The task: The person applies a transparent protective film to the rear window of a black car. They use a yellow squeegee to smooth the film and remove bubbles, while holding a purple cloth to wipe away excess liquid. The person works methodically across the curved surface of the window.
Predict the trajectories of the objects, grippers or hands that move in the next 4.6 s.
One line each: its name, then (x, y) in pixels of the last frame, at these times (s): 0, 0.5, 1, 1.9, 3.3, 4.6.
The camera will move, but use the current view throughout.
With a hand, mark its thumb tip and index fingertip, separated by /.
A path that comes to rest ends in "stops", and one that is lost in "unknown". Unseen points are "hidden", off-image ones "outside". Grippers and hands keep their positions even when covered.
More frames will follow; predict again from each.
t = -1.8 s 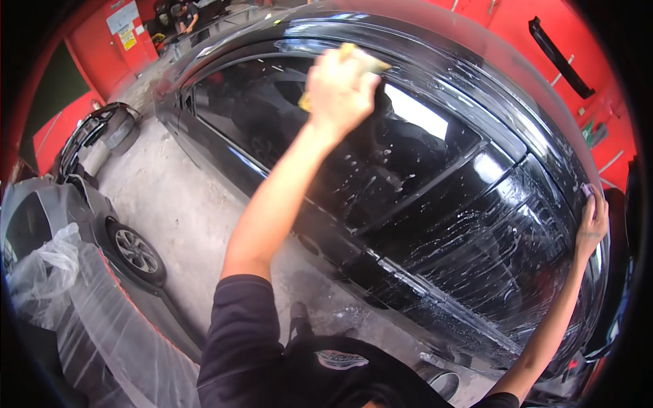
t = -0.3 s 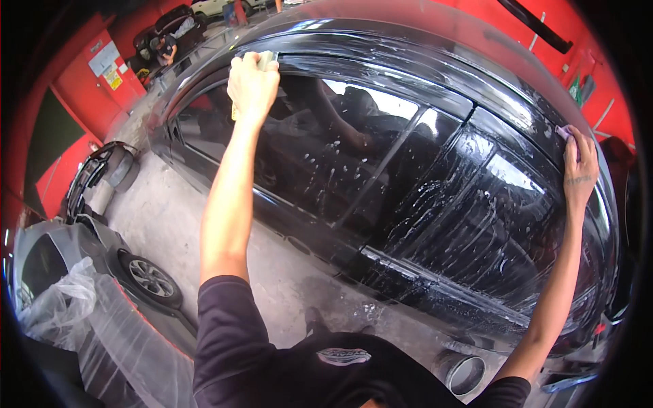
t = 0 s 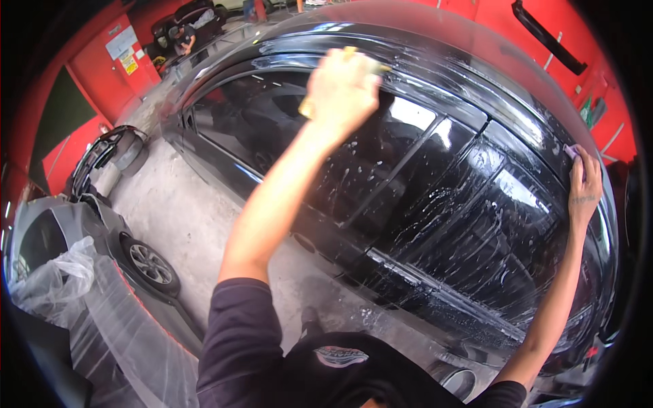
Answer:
yellow and grey squeegee block: (349, 69) (397, 140) (279, 262) (256, 309) (304, 311) (335, 306)
purple cloth: (572, 152) (567, 143) (338, 43) (532, 153) (605, 242) (597, 291)
left hand: (373, 78)/(361, 67) (404, 156)/(399, 128) (285, 267)/(280, 259) (263, 295)/(259, 297) (309, 313)/(303, 307) (348, 305)/(347, 294)
right hand: (579, 159)/(579, 148) (571, 151)/(575, 139) (334, 62)/(331, 41) (524, 173)/(531, 147) (596, 249)/(607, 242) (587, 296)/(595, 290)

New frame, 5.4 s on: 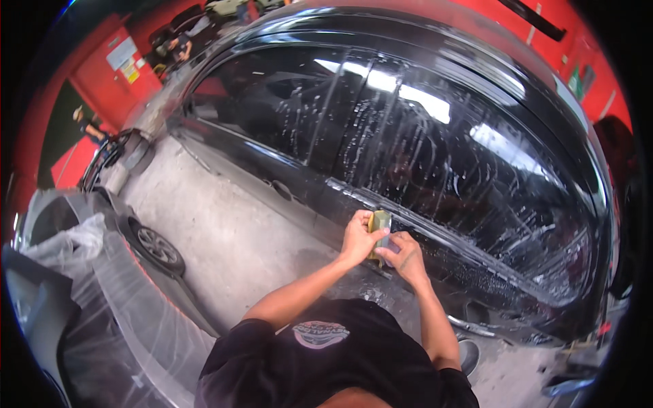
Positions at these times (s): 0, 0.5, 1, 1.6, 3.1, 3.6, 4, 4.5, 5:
yellow and grey squeegee block: (380, 233) (375, 225) (353, 207) (303, 190) (380, 189) (371, 198) (365, 209) (364, 196) (282, 161)
purple cloth: (393, 246) (390, 238) (368, 224) (319, 190) (357, 195) (346, 205) (339, 216) (337, 200) (272, 164)
left hand: (387, 229)/(376, 216) (358, 216)/(361, 209) (337, 206)/(350, 193) (296, 187)/(303, 174) (242, 309)/(242, 301) (181, 267)/(252, 318) (175, 357)/(252, 398) (203, 349)/(248, 350) (267, 158)/(280, 149)
right hand: (381, 251)/(389, 240) (378, 234)/(378, 226) (357, 217)/(351, 210) (313, 189)/(312, 167) (390, 181)/(380, 177) (381, 188)/(365, 188) (375, 197)/(358, 196) (373, 187)/(359, 189) (282, 154)/(284, 148)

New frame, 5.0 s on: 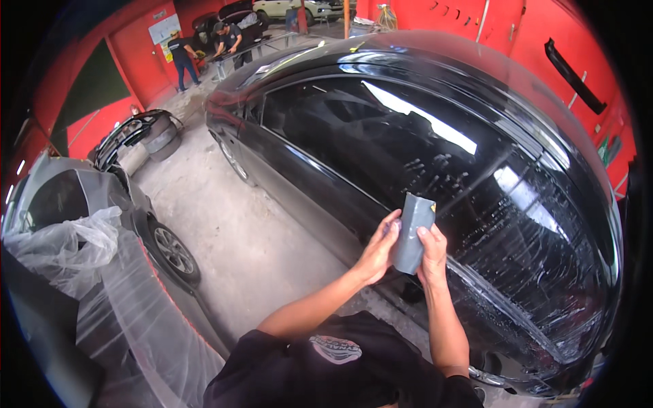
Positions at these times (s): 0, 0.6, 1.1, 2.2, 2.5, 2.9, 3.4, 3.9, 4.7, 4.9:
yellow and grey squeegee block: (413, 234) (521, 193) (519, 195) (503, 110) (473, 92) (406, 66) (433, 66) (470, 79) (496, 95) (526, 112)
purple cloth: (392, 228) (381, 67) (469, 102) (344, 58) (334, 55) (333, 61) (330, 61) (321, 62) (325, 55) (327, 57)
left hand: (393, 224)/(398, 211) (397, 68)/(383, 53) (503, 143)/(511, 129) (363, 57)/(359, 49) (352, 54)/(348, 48) (364, 55)/(358, 54) (359, 57)/(353, 54) (354, 58)/(348, 55) (340, 52)/(336, 49) (342, 53)/(338, 50)
right hand: (419, 228)/(413, 216) (515, 215)/(530, 193) (509, 206)/(530, 195) (490, 103)/(496, 86) (464, 91)/(462, 77) (401, 68)/(391, 51) (432, 66)/(429, 52) (465, 79)/(465, 69) (483, 94)/(480, 81) (517, 106)/(517, 92)

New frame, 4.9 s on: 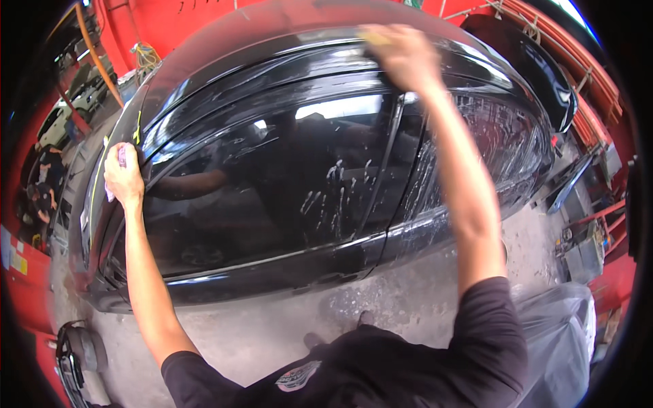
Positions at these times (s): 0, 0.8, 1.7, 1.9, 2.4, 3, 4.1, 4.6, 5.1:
yellow and grey squeegee block: (386, 43) (335, 45) (157, 124) (213, 83) (209, 84) (231, 70) (363, 58) (419, 58) (430, 57)
purple cloth: (118, 165) (112, 167) (113, 179) (111, 188) (113, 186) (112, 187) (108, 187) (116, 175) (113, 177)
left hand: (128, 145)/(122, 143) (126, 147)/(120, 145) (122, 146)/(122, 148) (123, 154)/(119, 158) (124, 153)/(116, 154) (115, 155)/(111, 155) (116, 159)/(110, 160) (131, 136)/(125, 137) (124, 141)/(117, 143)
right hand: (370, 43)/(361, 27) (324, 52)/(308, 40) (154, 133)/(143, 122) (213, 90)/(192, 78) (209, 93)/(193, 79) (230, 75)/(216, 61) (353, 56)/(351, 40) (403, 51)/(397, 38) (421, 55)/(420, 44)

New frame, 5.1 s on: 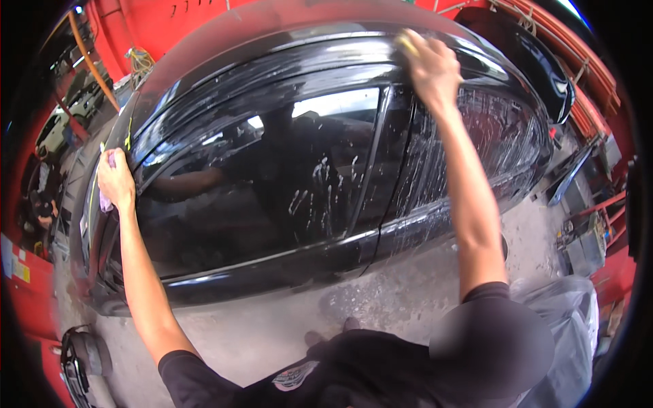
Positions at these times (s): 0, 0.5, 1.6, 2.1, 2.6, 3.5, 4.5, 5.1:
yellow and grey squeegee block: (416, 49) (397, 58) (195, 137) (157, 165) (184, 144) (176, 164) (146, 177) (147, 177)
purple cloth: (108, 184) (106, 185) (102, 207) (102, 207) (104, 206) (103, 209) stops
left hand: (117, 149)/(111, 150) (114, 151)/(110, 153) (110, 172)/(108, 173) (112, 172)/(109, 172) (114, 171)/(110, 171) (113, 172)/(109, 171) (115, 172)/(111, 171) (108, 178)/(105, 176)
right hand: (406, 48)/(406, 36) (395, 61)/(388, 42) (204, 144)/(171, 138) (164, 174)/(139, 172) (191, 152)/(159, 148) (187, 171)/(155, 168) (156, 186)/(130, 186) (155, 184)/(129, 189)

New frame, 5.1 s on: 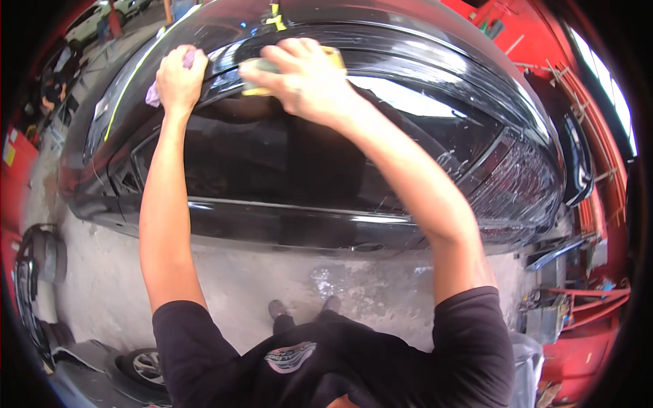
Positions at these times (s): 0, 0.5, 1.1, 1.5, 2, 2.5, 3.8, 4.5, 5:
yellow and grey squeegee block: (286, 71) (319, 71) (459, 96) (384, 64) (289, 56) (266, 40) (452, 45) (284, 35) (288, 33)
purple cloth: (165, 82) (161, 82) (158, 83) (163, 81) (162, 86) (164, 86) (182, 80) (164, 87) (160, 90)
left hand: (201, 51)/(193, 48) (191, 55)/(184, 52) (188, 57)/(182, 54) (198, 51)/(190, 50) (200, 49)/(192, 51) (205, 52)/(198, 54) (220, 50)/(214, 52) (199, 55)/(192, 56) (191, 59)/(185, 59)
right hand: (287, 84)/(255, 71) (321, 84)/(292, 66) (450, 103)/(443, 80) (391, 78)/(372, 59) (284, 65)/(262, 51) (267, 48)/(244, 33) (450, 47)/(438, 25) (267, 44)/(256, 28) (268, 47)/(254, 31)

